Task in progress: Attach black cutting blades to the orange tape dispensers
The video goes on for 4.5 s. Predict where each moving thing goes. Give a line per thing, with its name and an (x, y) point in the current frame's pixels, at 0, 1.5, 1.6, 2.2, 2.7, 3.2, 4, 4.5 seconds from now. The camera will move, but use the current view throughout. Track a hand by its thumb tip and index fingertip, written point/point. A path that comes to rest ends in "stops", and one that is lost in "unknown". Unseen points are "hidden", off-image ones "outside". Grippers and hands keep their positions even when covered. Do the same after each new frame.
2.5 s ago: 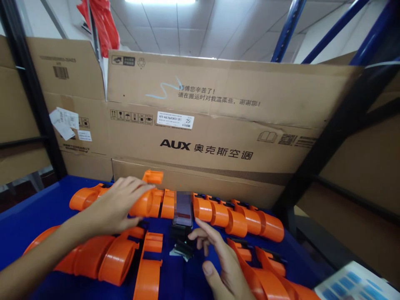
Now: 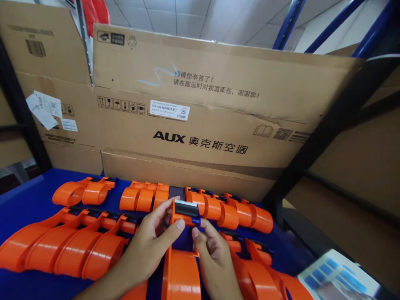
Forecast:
orange tape dispenser: (182, 262) (176, 269) (176, 269) (172, 267) (149, 262) (152, 268) (180, 272) (177, 275)
small blue plastic pin: (196, 222) (189, 232) (189, 231) (191, 236) (203, 240) (198, 258) hidden hidden
blue plastic end cap: (199, 214) (192, 224) (192, 224) (189, 218) (177, 203) (182, 209) (192, 227) (193, 235)
black plastic blade cover: (186, 210) (179, 220) (179, 220) (177, 213) (166, 198) (169, 204) (180, 222) (180, 227)
serrated metal blade: (186, 203) (179, 213) (179, 213) (177, 207) hidden hidden (180, 214) (180, 219)
left hand: (184, 218)/(185, 199) (182, 225)/(180, 219) (183, 225)/(180, 219) (178, 216)/(178, 208) (161, 197)/(164, 194) (167, 203)/(173, 198) (184, 224)/(183, 218) (189, 240)/(187, 222)
right hand: (193, 226)/(184, 216) (187, 234)/(178, 246) (188, 234)/(178, 245) (185, 232)/(178, 235) (195, 237)/(192, 240) (198, 260)/(190, 266) (192, 235)/(192, 217) (192, 242)/(189, 224)

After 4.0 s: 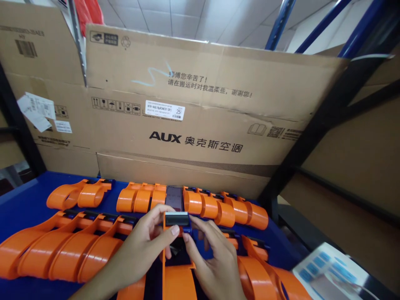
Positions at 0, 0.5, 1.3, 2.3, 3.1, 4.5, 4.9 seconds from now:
orange tape dispenser: (177, 271) (174, 274) (171, 272) (167, 277) (166, 280) (154, 275) (169, 275)
blue plastic end cap: (188, 226) (189, 234) (186, 229) (187, 236) (186, 241) hidden hidden
black plastic blade cover: (176, 221) (176, 226) (173, 222) (175, 229) (173, 232) (167, 222) (179, 226)
serrated metal blade: (176, 213) (176, 218) (173, 214) (175, 221) (173, 224) (168, 215) (175, 217)
left hand: (180, 223)/(180, 217) (185, 239)/(184, 221) (181, 226)/(178, 224) (184, 237)/(181, 228) (181, 230)/(177, 231) (173, 220)/(169, 216) (179, 243)/(178, 219)
right hand: (189, 233)/(188, 215) (189, 241)/(185, 223) (189, 240)/(183, 218) (190, 243)/(185, 228) (190, 245)/(182, 228) (187, 235)/(182, 213) (189, 235)/(183, 219)

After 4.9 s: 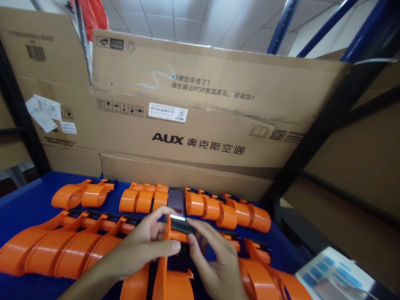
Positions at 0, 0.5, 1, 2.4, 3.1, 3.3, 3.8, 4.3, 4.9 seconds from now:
orange tape dispenser: (172, 275) (143, 262) (150, 269) (172, 280) (138, 265) (139, 267) (141, 268) (140, 269) (158, 260)
serrated metal blade: (178, 217) (167, 201) (173, 208) (184, 222) (201, 216) (174, 244) (172, 245) (170, 249) hidden
left hand: (182, 243)/(181, 219) (161, 205)/(166, 194) (168, 214)/(170, 201) (183, 237)/(183, 225) (159, 200)/(163, 198) (158, 199)/(162, 195) (161, 202)/(165, 202) (162, 205)/(164, 206) (162, 200)/(163, 195)
right hand: (191, 236)/(186, 220) (194, 227)/(190, 217) (184, 235)/(177, 229) (190, 225)/(188, 226) (209, 218)/(206, 222) (185, 238)/(184, 245) (184, 245)/(179, 248) (185, 247)/(182, 251) outside/(174, 233)

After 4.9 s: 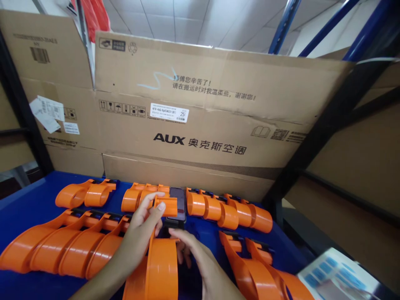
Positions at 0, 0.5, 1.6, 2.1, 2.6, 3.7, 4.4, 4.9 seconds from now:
orange tape dispenser: (161, 258) (178, 253) (111, 197) (130, 197) stops
orange tape dispenser: (104, 253) (104, 253) (104, 253) (107, 260) (119, 244) (173, 267) (182, 276) (180, 279)
small blue plastic pin: hidden hidden hidden hidden hidden (191, 221) (194, 231) (196, 240)
blue plastic end cap: hidden hidden hidden hidden hidden (194, 215) (197, 224) (195, 221)
black plastic blade cover: hidden hidden hidden hidden (142, 197) (182, 210) (185, 219) (181, 216)
left hand: (164, 200)/(165, 195) (184, 297)/(184, 228) (116, 203)/(125, 181) (99, 276)/(134, 236) (109, 245)/(143, 214) (182, 216)/(182, 199) (185, 226)/(183, 216) (181, 224)/(184, 211)
right hand: outside/(176, 233) (188, 288)/(190, 220) (216, 230)/(204, 216) (209, 240)/(192, 225) (200, 235)/(188, 223) (189, 228)/(182, 215) (193, 230)/(182, 237) (188, 236)/(184, 237)

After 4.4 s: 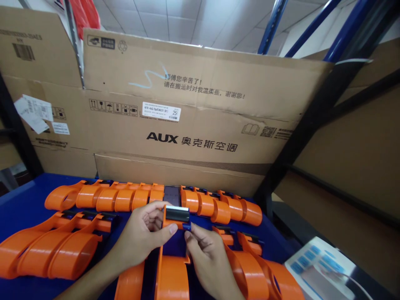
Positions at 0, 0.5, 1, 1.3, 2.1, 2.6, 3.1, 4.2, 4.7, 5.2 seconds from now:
orange tape dispenser: (173, 268) (170, 272) (139, 252) (147, 254) (155, 258) (162, 258) (161, 258) (156, 263) (154, 264) (160, 265)
small blue plastic pin: (187, 227) (188, 235) (201, 229) hidden hidden hidden hidden hidden hidden hidden
blue plastic end cap: (189, 219) (187, 217) (162, 189) (169, 195) (174, 198) (177, 211) (179, 216) (178, 217) (178, 221) (180, 223)
black plastic blade cover: (177, 215) (173, 212) (149, 186) (157, 191) (162, 195) (166, 207) (168, 210) (166, 212) (167, 212) (168, 217)
left hand: (178, 221)/(176, 213) (173, 219)/(176, 207) (148, 188)/(154, 182) (156, 193)/(159, 184) (161, 199)/(160, 191) (174, 211)/(171, 204) (176, 215)/(173, 210) (175, 216)/(172, 212) (175, 217)/(171, 214) (175, 215)/(175, 218)
right hand: (185, 226)/(175, 233) (181, 231)/(177, 232) (194, 227)/(191, 223) (204, 230)/(201, 229) (191, 223)/(192, 214) (179, 216)/(176, 202) (181, 223)/(177, 206) (181, 226)/(177, 209) (182, 229)/(176, 213) (183, 228)/(178, 216)

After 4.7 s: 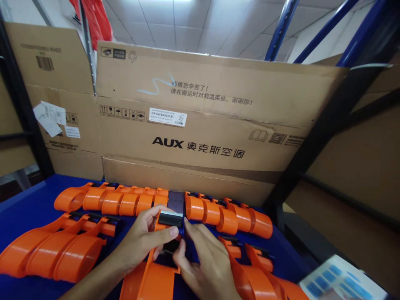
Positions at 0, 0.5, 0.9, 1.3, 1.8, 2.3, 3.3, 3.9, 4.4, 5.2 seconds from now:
orange tape dispenser: (156, 275) (163, 276) (163, 279) (138, 272) (140, 268) (142, 270) (148, 272) stops
blue plastic end cap: (182, 230) (184, 232) (184, 234) (204, 218) (196, 228) hidden hidden hidden hidden hidden
black plastic blade cover: (170, 220) (172, 225) (172, 227) (158, 208) (157, 203) (159, 205) (168, 218) (184, 215) (180, 229) (178, 229)
left hand: (178, 226)/(175, 221) (178, 224)/(178, 227) (178, 224)/(178, 225) (158, 202)/(164, 210) (155, 197)/(162, 207) (159, 199)/(163, 210) (170, 212)/(173, 217) (166, 208)/(168, 210) (164, 205)/(166, 204) (166, 207)/(167, 206)
right hand: (185, 239)/(180, 221) (186, 237)/(182, 224) (189, 237)/(182, 223) (206, 215)/(200, 217) (194, 224)/(190, 223) (192, 226)/(188, 224) (185, 225)/(179, 212) (190, 218)/(188, 210) (188, 232)/(183, 225) (184, 231)/(177, 224)

